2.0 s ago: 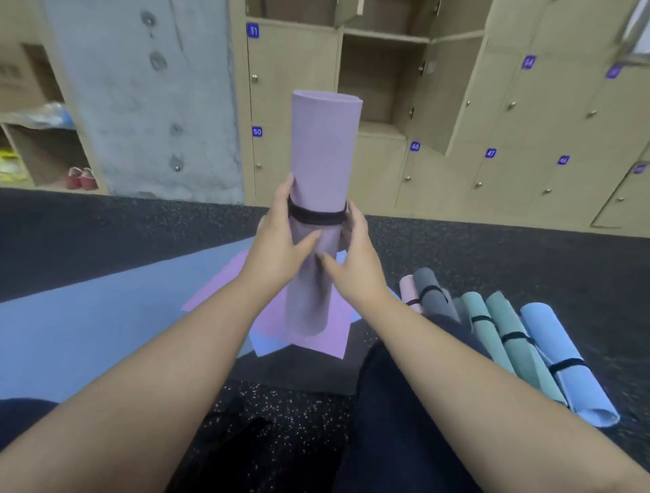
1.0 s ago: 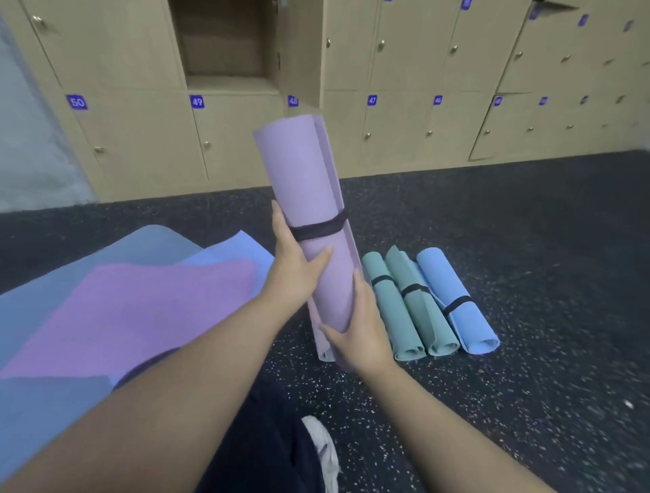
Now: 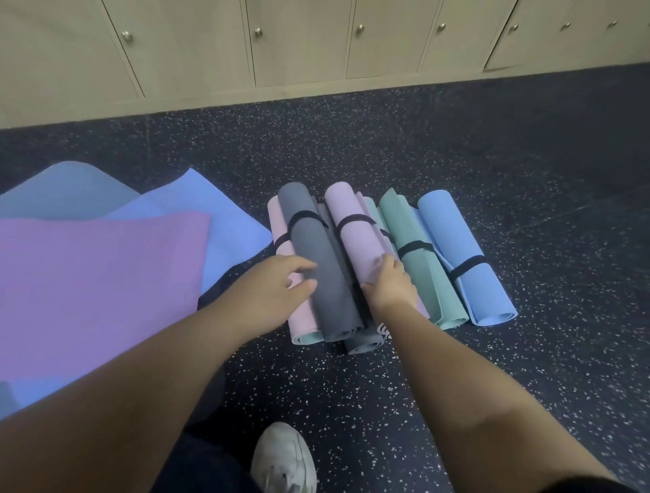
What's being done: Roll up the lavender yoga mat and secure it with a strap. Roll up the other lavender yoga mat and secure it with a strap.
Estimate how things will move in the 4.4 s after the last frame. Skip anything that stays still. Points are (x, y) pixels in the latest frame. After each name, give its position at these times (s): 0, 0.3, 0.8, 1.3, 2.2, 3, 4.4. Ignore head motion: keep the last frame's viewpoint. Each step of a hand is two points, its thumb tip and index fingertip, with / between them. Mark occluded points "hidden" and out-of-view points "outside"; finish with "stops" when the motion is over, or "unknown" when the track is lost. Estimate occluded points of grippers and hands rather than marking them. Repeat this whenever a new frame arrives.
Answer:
pale lavender rolled yoga mat with black strap: (366, 244) (370, 248) (366, 249) (251, 262) stops
purple-lavender yoga mat: (86, 290) (86, 290) (86, 290) (86, 290) (86, 290) (94, 296) outside
left hand: (313, 279)/(320, 262) (321, 288)/(327, 269) (296, 286)/(299, 257) outside outside (71, 422)/(64, 393) outside
right hand: (364, 282)/(384, 263) (372, 314)/(386, 286) (338, 299)/(362, 251) (10, 284)/(36, 164) (43, 357)/(45, 309) (121, 376)/(114, 344) outside

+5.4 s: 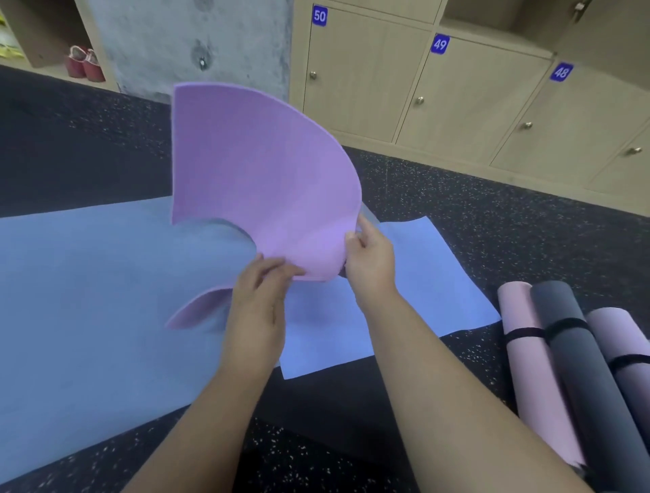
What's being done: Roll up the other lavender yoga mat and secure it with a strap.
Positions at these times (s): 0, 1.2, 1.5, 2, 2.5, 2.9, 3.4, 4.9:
purple-lavender yoga mat: (266, 188) (333, 287) (325, 293) (318, 305) (316, 300) (317, 301) (316, 303) (318, 297)
left hand: (280, 280)/(306, 269) (291, 366)/(288, 364) (310, 377)/(304, 381) (303, 406)/(295, 397) (283, 431)/(283, 408) (276, 432)/(278, 411) (284, 405)/(269, 409) (292, 376)/(288, 373)
right hand: (353, 238)/(341, 204) (396, 380)/(394, 384) (377, 397)/(378, 379) (340, 433)/(347, 405) (330, 433)/(345, 415) (344, 417)/(349, 407) (344, 404)/(351, 412) (327, 391)/(341, 361)

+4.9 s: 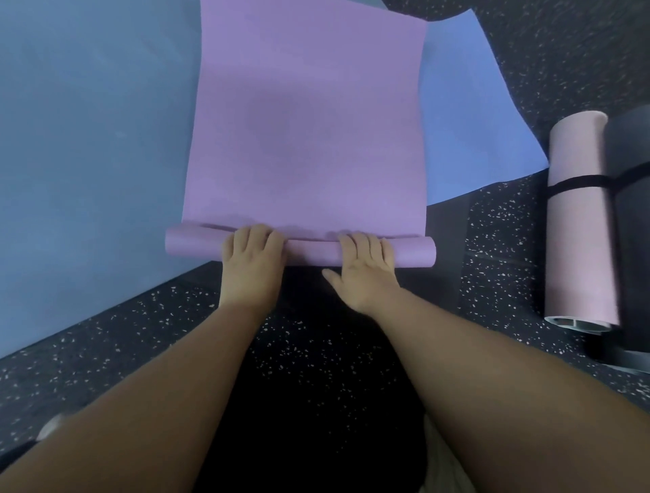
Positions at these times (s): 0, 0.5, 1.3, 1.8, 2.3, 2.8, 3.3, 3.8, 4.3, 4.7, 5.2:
purple-lavender yoga mat: (307, 142) (309, 134) (307, 123) (319, 150) (329, 211) (330, 205) (329, 200) (332, 194) (331, 182) (331, 177) (333, 171)
left hand: (279, 249)/(274, 246) (298, 259)/(290, 210) (276, 239)/(293, 200) (294, 261)/(315, 242) (306, 313)/(325, 293) (330, 318)/(328, 269) (316, 304)/(326, 277) (332, 293)/(331, 249) (334, 261)/(333, 221) (322, 253)/(319, 226) (318, 258)/(321, 208)
right hand: (325, 263)/(341, 227) (333, 248)/(342, 212) (340, 218)/(338, 191) (345, 267)/(349, 244) (355, 329)/(353, 308) (349, 314)/(353, 280) (354, 287)/(353, 245) (353, 265)/(357, 253) (350, 308)/(355, 261) (331, 271)/(355, 217) (337, 249)/(351, 196)

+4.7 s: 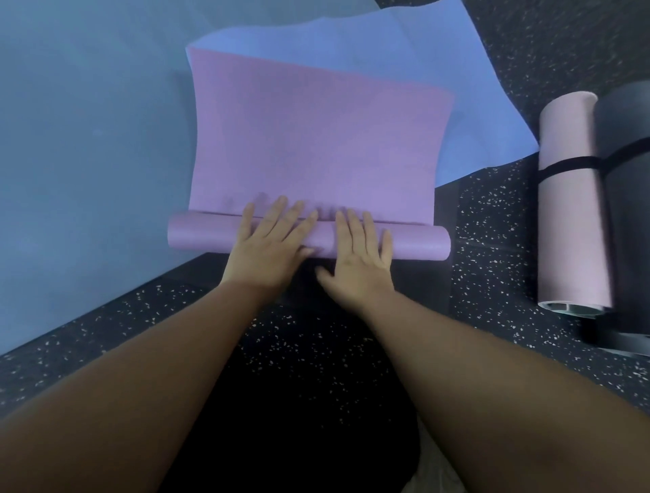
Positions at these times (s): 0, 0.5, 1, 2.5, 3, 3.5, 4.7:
purple-lavender yoga mat: (315, 168) (316, 161) (315, 157) (308, 241) (307, 228) (308, 220) (314, 266)
left hand: (307, 246)/(305, 218) (305, 251)/(305, 200) (305, 223)/(306, 170) (309, 292)/(304, 232) (295, 284)/(290, 231) (303, 262)/(290, 179) (290, 285)/(319, 240)
right hand: (319, 264)/(341, 208) (325, 242)/(337, 186) (340, 236)/(345, 190) (308, 310)/(336, 242) (313, 275)/(326, 197) (338, 278)/(336, 218) (340, 289)/(342, 248)

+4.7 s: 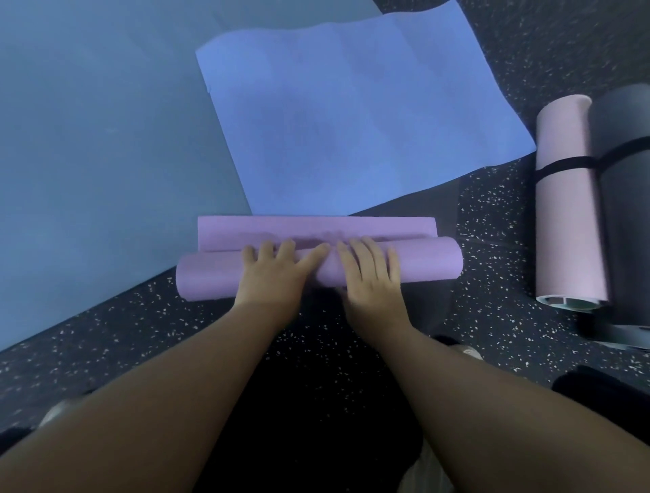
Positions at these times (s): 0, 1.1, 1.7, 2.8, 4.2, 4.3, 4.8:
purple-lavender yoga mat: (320, 259) (323, 243) (325, 240) (328, 238) hidden hidden outside
black elastic strap: hidden (223, 337) (215, 313) (193, 288) hidden hidden hidden
left hand: (297, 277)/(326, 234) (248, 278)/(252, 222) (210, 329)/(209, 316) (195, 249)/(193, 235) unknown
right hand: (345, 283)/(347, 243) (289, 274)/(281, 210) (285, 279)/(280, 208) (273, 256)/(282, 210) unknown

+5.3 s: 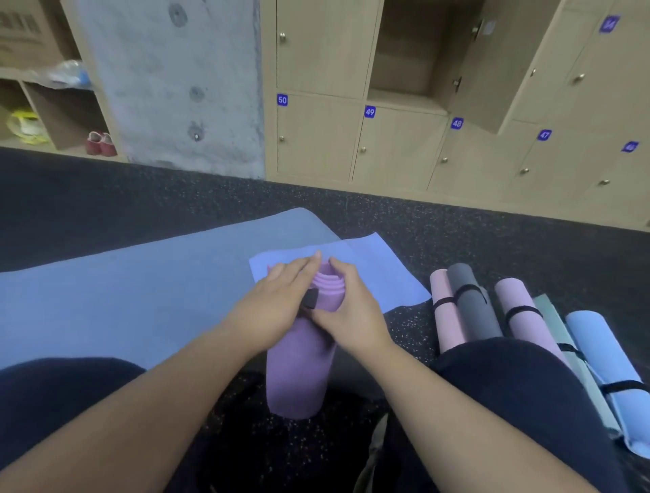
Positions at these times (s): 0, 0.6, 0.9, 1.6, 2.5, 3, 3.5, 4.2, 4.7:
purple-lavender yoga mat: (307, 341) (296, 283) (305, 284) (311, 271) (295, 295) (297, 297) (298, 297) (288, 291) (305, 316)
black elastic strap: (309, 299) (285, 239) (287, 249) (278, 263) (254, 291) (242, 274) (242, 253) (273, 266) (294, 286)
left hand: (286, 298)/(311, 243) (265, 241)/(299, 198) (270, 256)/(297, 228) (278, 252)/(297, 218) (255, 250)/(245, 256) (264, 241)/(235, 278) (263, 246)/(249, 213) (283, 285)/(263, 225) (296, 307)/(282, 247)
right hand: (300, 306)/(326, 258) (302, 253)/(326, 208) (307, 249)/(333, 204) (294, 274)/(315, 233) (269, 292)/(290, 248) (270, 290)/(291, 247) (275, 288)/(294, 246) (262, 302)/(280, 257) (277, 322)/(294, 263)

